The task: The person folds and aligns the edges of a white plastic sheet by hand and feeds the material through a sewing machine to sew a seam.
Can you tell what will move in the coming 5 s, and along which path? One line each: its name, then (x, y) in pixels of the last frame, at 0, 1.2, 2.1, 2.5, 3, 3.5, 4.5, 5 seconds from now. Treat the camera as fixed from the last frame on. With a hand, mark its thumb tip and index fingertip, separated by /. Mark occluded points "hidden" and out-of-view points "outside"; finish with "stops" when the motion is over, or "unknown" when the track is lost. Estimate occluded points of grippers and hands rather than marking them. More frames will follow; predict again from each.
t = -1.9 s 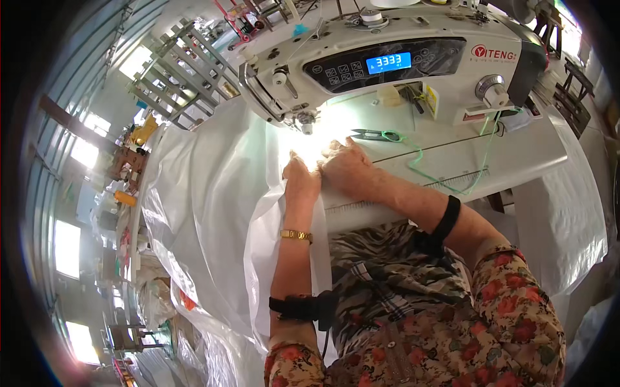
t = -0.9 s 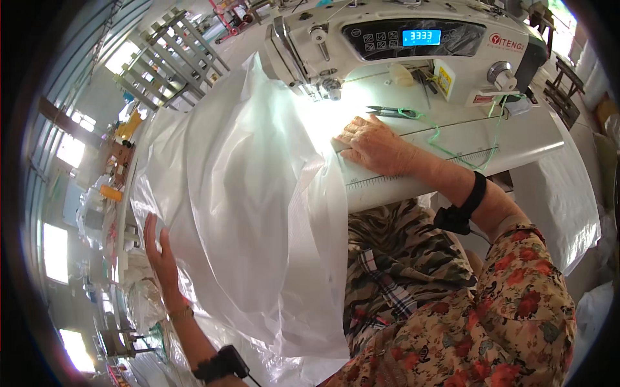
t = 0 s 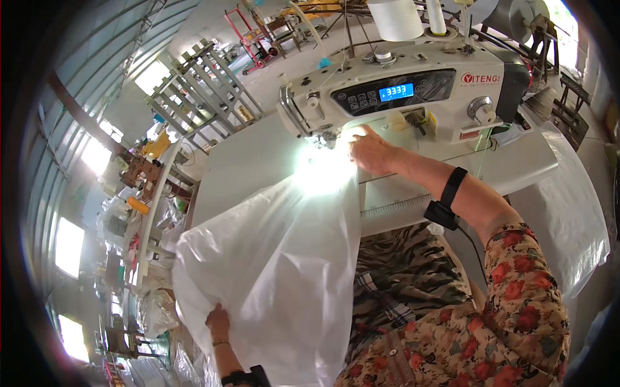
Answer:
white plastic sheet bag: (276, 271) (267, 273) (287, 287) (291, 292) (292, 290) (292, 291) (288, 267) (214, 254)
left hand: (225, 312)/(219, 308) (245, 277)/(249, 259) (369, 299)/(364, 286) (274, 310)/(247, 310) (276, 352)/(265, 338) (342, 318)/(338, 312) (327, 216)/(320, 207) (325, 256)/(318, 243)
right hand: (354, 161)/(357, 160) (348, 303)/(336, 301) (409, 329)/(410, 323) (412, 323)/(407, 321) (417, 325)/(409, 322) (415, 327)/(404, 326) (406, 332)/(401, 327) (370, 325)/(362, 325)

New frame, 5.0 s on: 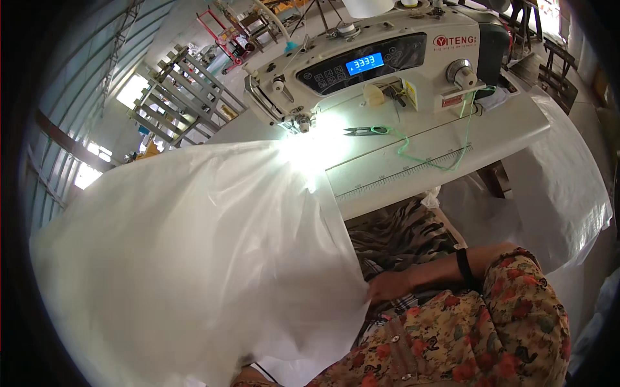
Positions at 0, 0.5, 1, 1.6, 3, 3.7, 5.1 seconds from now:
white plastic sheet bag: (208, 256) (248, 263) (281, 269) (283, 270) (284, 271) (283, 273) (281, 279)
left hand: (320, 244)/(311, 232) (334, 279)/(323, 265) (372, 320)/(369, 293) (351, 285)/(342, 279) (267, 277)/(273, 280) (293, 296)/(295, 293) (341, 281)/(336, 277)
right hand: (372, 310)/(364, 310) (385, 318)/(376, 322) (349, 244)/(346, 245) (362, 320)/(368, 308) (311, 187)/(314, 192) (340, 246)/(340, 252) (344, 272)/(339, 270)

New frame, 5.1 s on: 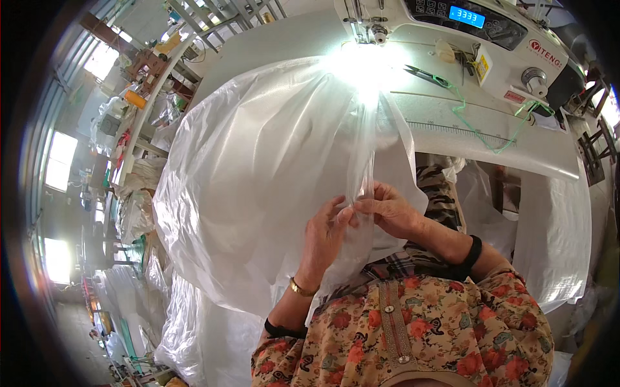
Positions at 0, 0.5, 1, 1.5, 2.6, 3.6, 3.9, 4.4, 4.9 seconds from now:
white plastic sheet bag: (286, 184) (292, 180) (290, 177) (286, 178) (290, 176) (296, 173) (289, 175) (289, 176) (292, 182)
left hand: (349, 210)/(344, 204) (335, 203)/(338, 205) (317, 198)/(313, 199) (301, 193)/(299, 187) (352, 204)/(349, 203) (350, 191)/(355, 193) (348, 188)/(352, 191) (339, 186)/(345, 189) (339, 187)/(342, 188)
right hand: (359, 200)/(352, 197) (368, 195)/(361, 186) (392, 207)/(396, 196) (395, 228)/(388, 216) (368, 210)/(375, 209) (354, 233)/(347, 221) (363, 186)/(364, 199) (341, 196)/(344, 207) (350, 192)/(354, 189)

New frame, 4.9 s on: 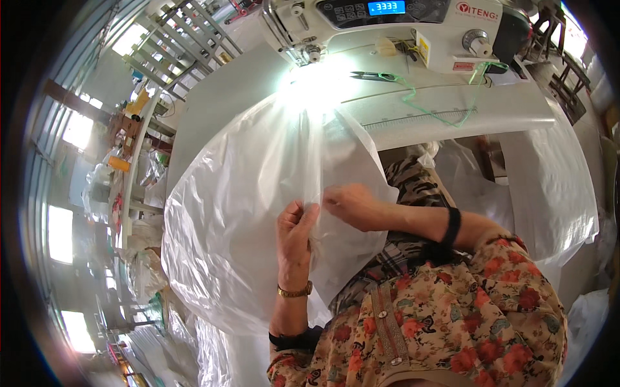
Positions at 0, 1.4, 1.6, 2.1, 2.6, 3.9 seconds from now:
white plastic sheet bag: (271, 213) (250, 216) (235, 203) (249, 213) (248, 220) (259, 223)
left hand: (313, 206)/(316, 206) (307, 206)/(301, 214) (283, 182)/(278, 187) (319, 225)/(322, 221) (327, 225)/(327, 220) (341, 217)/(339, 216)
right hand: (329, 208)/(332, 203) (340, 182)/(344, 180) (291, 193)/(294, 192) (302, 233)/(300, 230) (331, 103)/(331, 102) (332, 86)/(341, 82)

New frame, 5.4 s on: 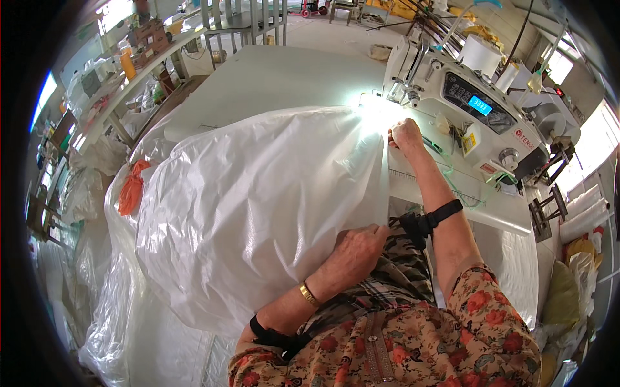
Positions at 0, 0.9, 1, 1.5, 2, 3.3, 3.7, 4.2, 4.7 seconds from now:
right hand: (385, 129)/(389, 135) (389, 138)/(392, 135) (389, 141)/(390, 138) (391, 128)/(396, 130) (388, 127)/(393, 129) (391, 146)/(387, 145) (388, 141)/(389, 141) (390, 145)/(387, 146) (385, 145)/(383, 145)

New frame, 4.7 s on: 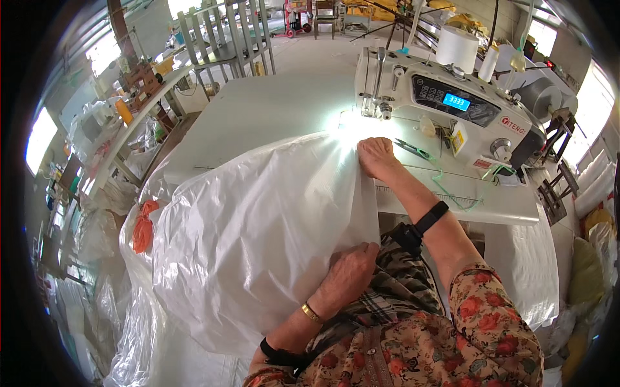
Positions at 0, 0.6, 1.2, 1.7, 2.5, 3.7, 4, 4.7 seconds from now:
white plastic sheet bag: (266, 237) (265, 240) (258, 229) (267, 225) (274, 219) (280, 218) (274, 224) (274, 244)
left hand: (369, 260)/(368, 257) (366, 256)/(365, 253) (339, 136)/(336, 133) (338, 132)/(335, 130) (347, 135)/(344, 129) (342, 130)/(341, 124) (340, 134)/(340, 125) (340, 307)/(351, 288)
right hand: (370, 160)/(369, 161) (367, 157)/(364, 153) (363, 162)/(360, 161) (360, 165)/(358, 164) (368, 164)/(366, 164) (360, 160)/(358, 160) (356, 157)/(355, 157) (364, 254)/(370, 250)

